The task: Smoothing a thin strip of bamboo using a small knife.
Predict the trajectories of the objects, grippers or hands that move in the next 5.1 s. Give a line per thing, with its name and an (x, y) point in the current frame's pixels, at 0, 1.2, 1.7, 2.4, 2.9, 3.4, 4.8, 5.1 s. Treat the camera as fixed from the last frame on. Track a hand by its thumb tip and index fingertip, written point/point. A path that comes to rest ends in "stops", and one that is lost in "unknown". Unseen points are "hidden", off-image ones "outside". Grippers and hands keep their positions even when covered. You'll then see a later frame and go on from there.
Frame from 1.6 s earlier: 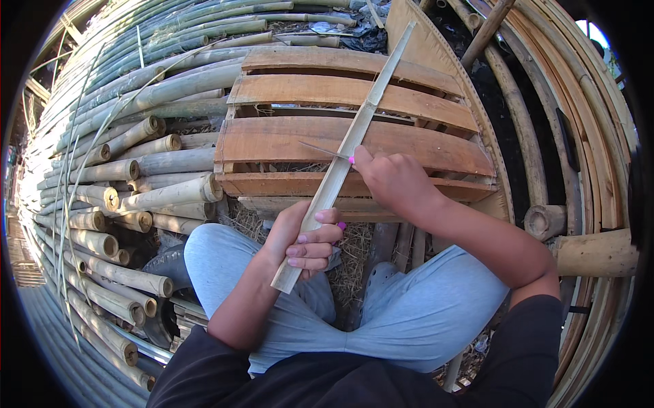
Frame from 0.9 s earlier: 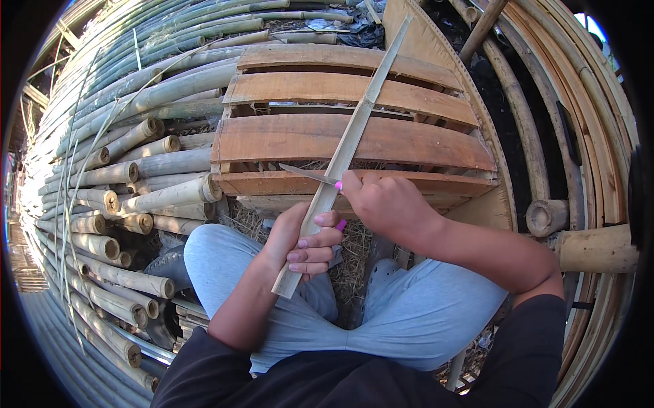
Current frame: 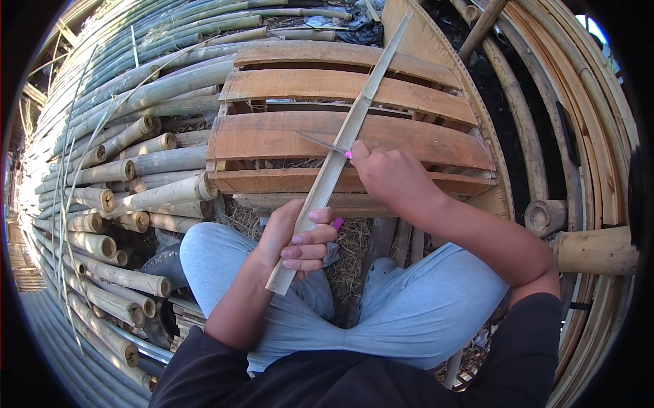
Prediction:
thin bamboo strip: (343, 145) (349, 145) (356, 145) (355, 155) (339, 160) (335, 162) hidden (337, 165)
small knife with pink handle: (344, 153) (353, 145) (384, 113) (360, 129) (332, 190) (331, 172) (363, 139) (349, 158)
left hand: (316, 199)/(312, 218) (323, 201)/(323, 223) (330, 199)/(337, 233) (333, 197)/(345, 227) (314, 189)/(323, 219) (315, 190)/(324, 221) unknown
right hand: (359, 170)/(366, 169) (371, 152)/(377, 150) (375, 123)/(396, 144) (358, 146)/(370, 160) (348, 197)/(359, 196) (356, 172)/(366, 171) (367, 155)/(379, 154) (362, 163)/(373, 162)

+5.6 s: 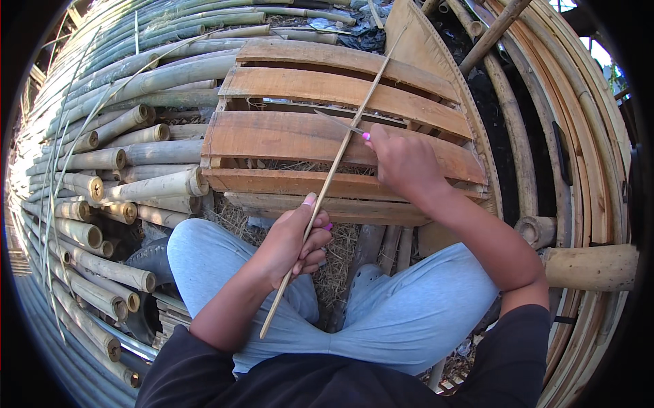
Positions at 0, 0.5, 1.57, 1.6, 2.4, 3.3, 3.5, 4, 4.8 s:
small knife with pink handle: (362, 134) (332, 167) (358, 133) (343, 150) (341, 161) (332, 189) (347, 154) (351, 141) (352, 138)
right hand: (366, 147)/(379, 148) (350, 170)/(362, 171) (362, 153)/(376, 156) (355, 162)/(369, 164) (357, 173)/(367, 174) (345, 192)/(358, 189) (356, 166)/(368, 164) (357, 157)/(370, 155) (357, 153)/(369, 153)

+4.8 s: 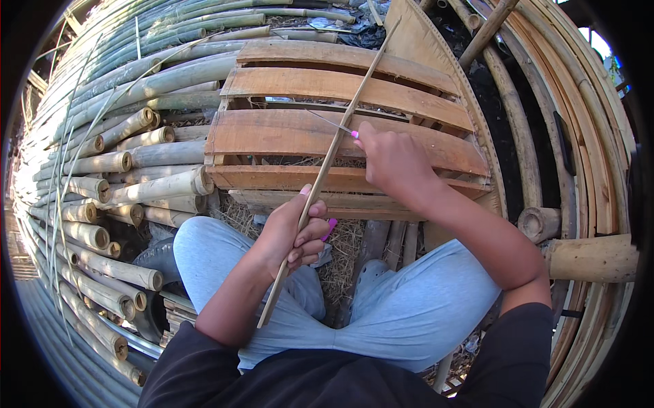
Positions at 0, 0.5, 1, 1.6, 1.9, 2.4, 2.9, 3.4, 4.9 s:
thin bamboo strip: (330, 159) (321, 159) (327, 159) (332, 158) (337, 158) (348, 144) (360, 130) (353, 130) (364, 125)
small knife with pink handle: (350, 133) (325, 161) (335, 156) (342, 145) (340, 143) (360, 111) (381, 98) (344, 152) (354, 186)
left hand: (306, 185)/(311, 217) (302, 183)/(305, 215) (305, 187)/(309, 217) (309, 185)/(319, 216) (314, 186)/(326, 217) (320, 193)/(332, 221) (325, 200)/(335, 223) (316, 190)/(326, 208) (329, 179)/(338, 207)
right hand: (356, 147)/(368, 147) (345, 163)/(356, 162) (350, 159)/(363, 160) (333, 156)/(356, 174) (335, 158)/(351, 178) (354, 126)/(367, 142) (372, 104)/(382, 125) (354, 154)/(365, 170) (362, 193)/(372, 194)

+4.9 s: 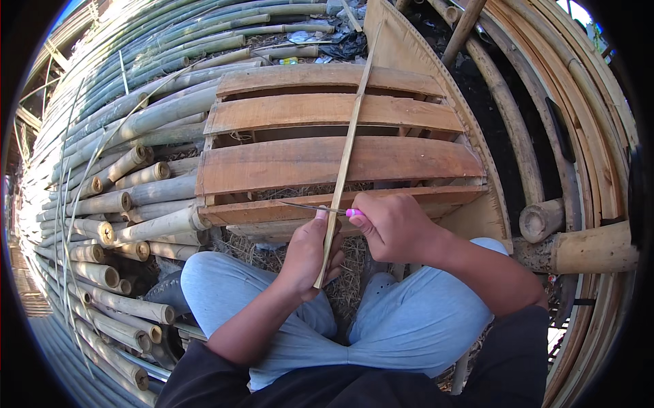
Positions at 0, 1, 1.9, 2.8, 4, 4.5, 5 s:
thin bamboo strip: (348, 148) (342, 148) (337, 149) (334, 155) hidden (334, 157) (338, 156)
small knife with pink handle: (344, 212) (339, 207) (343, 181) (327, 199) (338, 168) (332, 197) (342, 173)
right hand: (353, 219)/(365, 218) (347, 214)/(361, 213) (348, 201)/(361, 200) (342, 202)/(356, 203) (351, 174)/(365, 177) (339, 198)/(354, 199) (346, 180)/(362, 185)

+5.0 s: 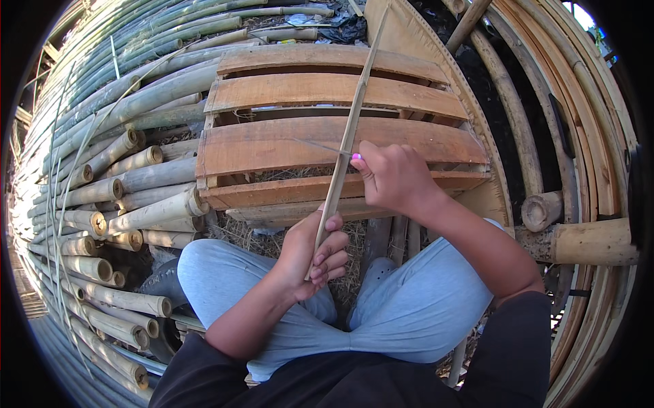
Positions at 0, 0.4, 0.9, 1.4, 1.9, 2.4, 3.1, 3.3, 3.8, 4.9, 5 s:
small knife with pink handle: (350, 155) (345, 187) (365, 150) (367, 136) (342, 173) (387, 147) (351, 184) (342, 208) (339, 209) (346, 195) (345, 193)
right hand: (355, 163)/(371, 167) (353, 187)/(369, 187) (366, 158)/(383, 165) (367, 146)/(383, 154) (349, 179)/(366, 184) (378, 152)/(384, 173) (358, 189)/(372, 196) (348, 212)/(361, 212) (345, 210)/(360, 206) (350, 199)/(367, 201) (351, 192)/(369, 194)

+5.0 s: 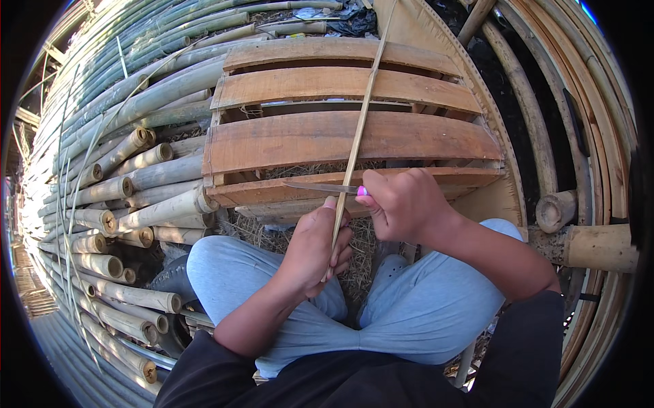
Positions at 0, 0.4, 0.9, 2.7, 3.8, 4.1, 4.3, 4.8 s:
small knife with pink handle: (357, 191) (358, 181) (373, 146) (360, 157) (346, 185) (346, 173) (366, 147) (352, 157)
right hand: (364, 190)/(382, 192) (368, 180)/(386, 185) (375, 157)/(390, 162) (362, 164)/(383, 169) (353, 183)/(376, 189) (355, 174)/(376, 180) (363, 158)/(383, 164) (362, 154)/(383, 163)

